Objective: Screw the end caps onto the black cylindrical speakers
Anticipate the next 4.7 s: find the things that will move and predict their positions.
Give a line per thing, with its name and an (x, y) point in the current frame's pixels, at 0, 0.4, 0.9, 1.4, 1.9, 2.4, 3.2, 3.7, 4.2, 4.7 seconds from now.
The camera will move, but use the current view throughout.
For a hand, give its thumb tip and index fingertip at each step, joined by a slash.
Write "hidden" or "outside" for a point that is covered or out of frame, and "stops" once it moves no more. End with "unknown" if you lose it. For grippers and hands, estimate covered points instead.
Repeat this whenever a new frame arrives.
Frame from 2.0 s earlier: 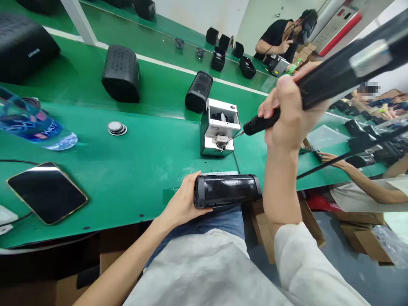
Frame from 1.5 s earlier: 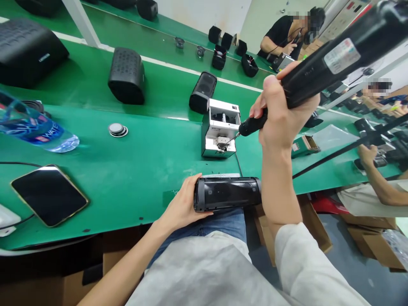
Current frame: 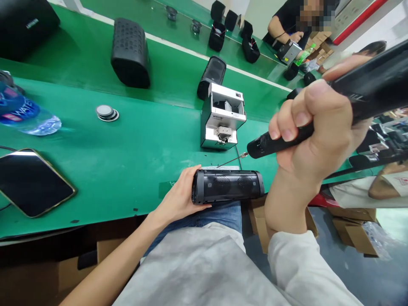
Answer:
black electric screwdriver: (344, 104) (341, 113) (304, 130) (311, 124) (335, 53) (347, 67) (374, 105) (349, 122) (323, 145) (405, 97)
right hand: (301, 79)/(333, 84) (303, 94)/(332, 89) (246, 138)/(261, 135) (250, 137)/(267, 130) (289, 35)/(294, 63) (297, 45)/(297, 70) (327, 89)/(343, 95) (291, 124)/(310, 124) (277, 143)/(300, 141) (324, 92)/(346, 86)

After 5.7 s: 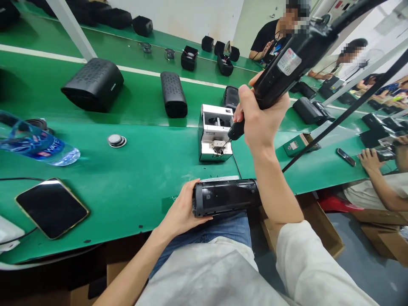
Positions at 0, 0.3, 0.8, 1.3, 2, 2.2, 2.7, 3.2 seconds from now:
black electric screwdriver: (277, 78) (287, 84) (368, 123) (343, 137) (337, 129) (315, 152) (310, 146) hidden
right hand: (241, 73)/(249, 87) (255, 78)/(259, 93) (322, 117)/(341, 114) (311, 129)/(328, 126) (297, 130)/(313, 128) (285, 149)/(304, 144) (284, 146)/(300, 141) unknown

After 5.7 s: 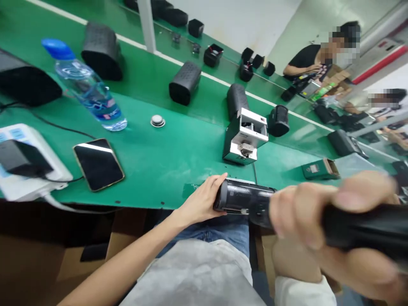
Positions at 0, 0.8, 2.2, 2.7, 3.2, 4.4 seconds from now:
black electric screwdriver: hidden (349, 114) outside (329, 230) (383, 219) (343, 102)

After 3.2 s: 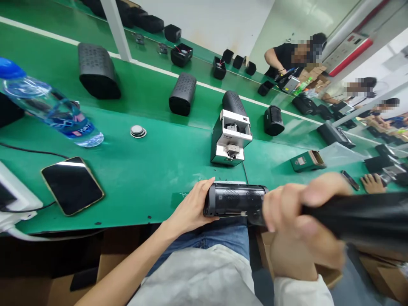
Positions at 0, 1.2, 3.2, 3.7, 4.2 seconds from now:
black electric screwdriver: (341, 217) (310, 99) hidden (344, 222) hidden
right hand: (302, 218)/(317, 202) (282, 91)/(284, 103) unknown

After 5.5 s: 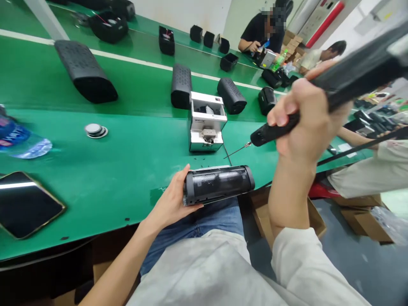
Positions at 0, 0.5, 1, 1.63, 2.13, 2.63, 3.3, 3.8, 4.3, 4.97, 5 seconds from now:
black electric screwdriver: (338, 88) (402, 186) (346, 181) (346, 183) outside (314, 176) (265, 172) (265, 167) (273, 175) (391, 172) (388, 161)
black cylindrical speaker: (219, 184) (216, 186) (216, 186) (213, 186) (193, 189) (148, 65) (185, 72) (183, 80) stops
black cylindrical speaker: (181, 85) (181, 85) (181, 85) (181, 85) (181, 85) (181, 85) (181, 85) (241, 77) (324, 8) (223, 185) (221, 186)
left hand: (199, 201)/(188, 165) (202, 200)/(188, 164) (196, 201)/(192, 171) (189, 199)/(188, 171) (171, 208)/(157, 177) (154, 89)/(111, 74) (181, 73)/(167, 57) (219, 80)/(214, 81) (228, 18)/(192, 33) (202, 202)/(217, 175) (203, 204)/(217, 177)
right hand: (296, 77)/(313, 78) (361, 157)/(395, 163) (297, 170)/(313, 172) (304, 172)/(312, 178) outside unknown

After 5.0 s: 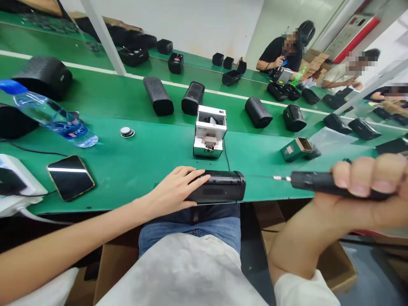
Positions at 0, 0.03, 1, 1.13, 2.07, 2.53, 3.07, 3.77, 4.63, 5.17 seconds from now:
black electric screwdriver: (357, 184) (346, 172) (237, 76) (236, 76) (123, 93) (102, 88) (144, 99) (176, 113) (242, 81) (236, 77)
left hand: (195, 201)/(210, 178) (195, 203)/(209, 179) (193, 203)/(187, 164) (194, 203)/(187, 164) (195, 207)/(182, 163) (194, 205)/(185, 164) (194, 206)/(187, 165) (193, 205)/(190, 170) stops
right hand: (388, 159)/outside (377, 143)/outside (210, 72)/(225, 82) (208, 74)/(224, 82) (73, 71)/(133, 71) (50, 64)/(123, 82) (131, 111)/(148, 98) (152, 135)/(164, 128) (207, 86)/(225, 88) (208, 72)/(225, 84)

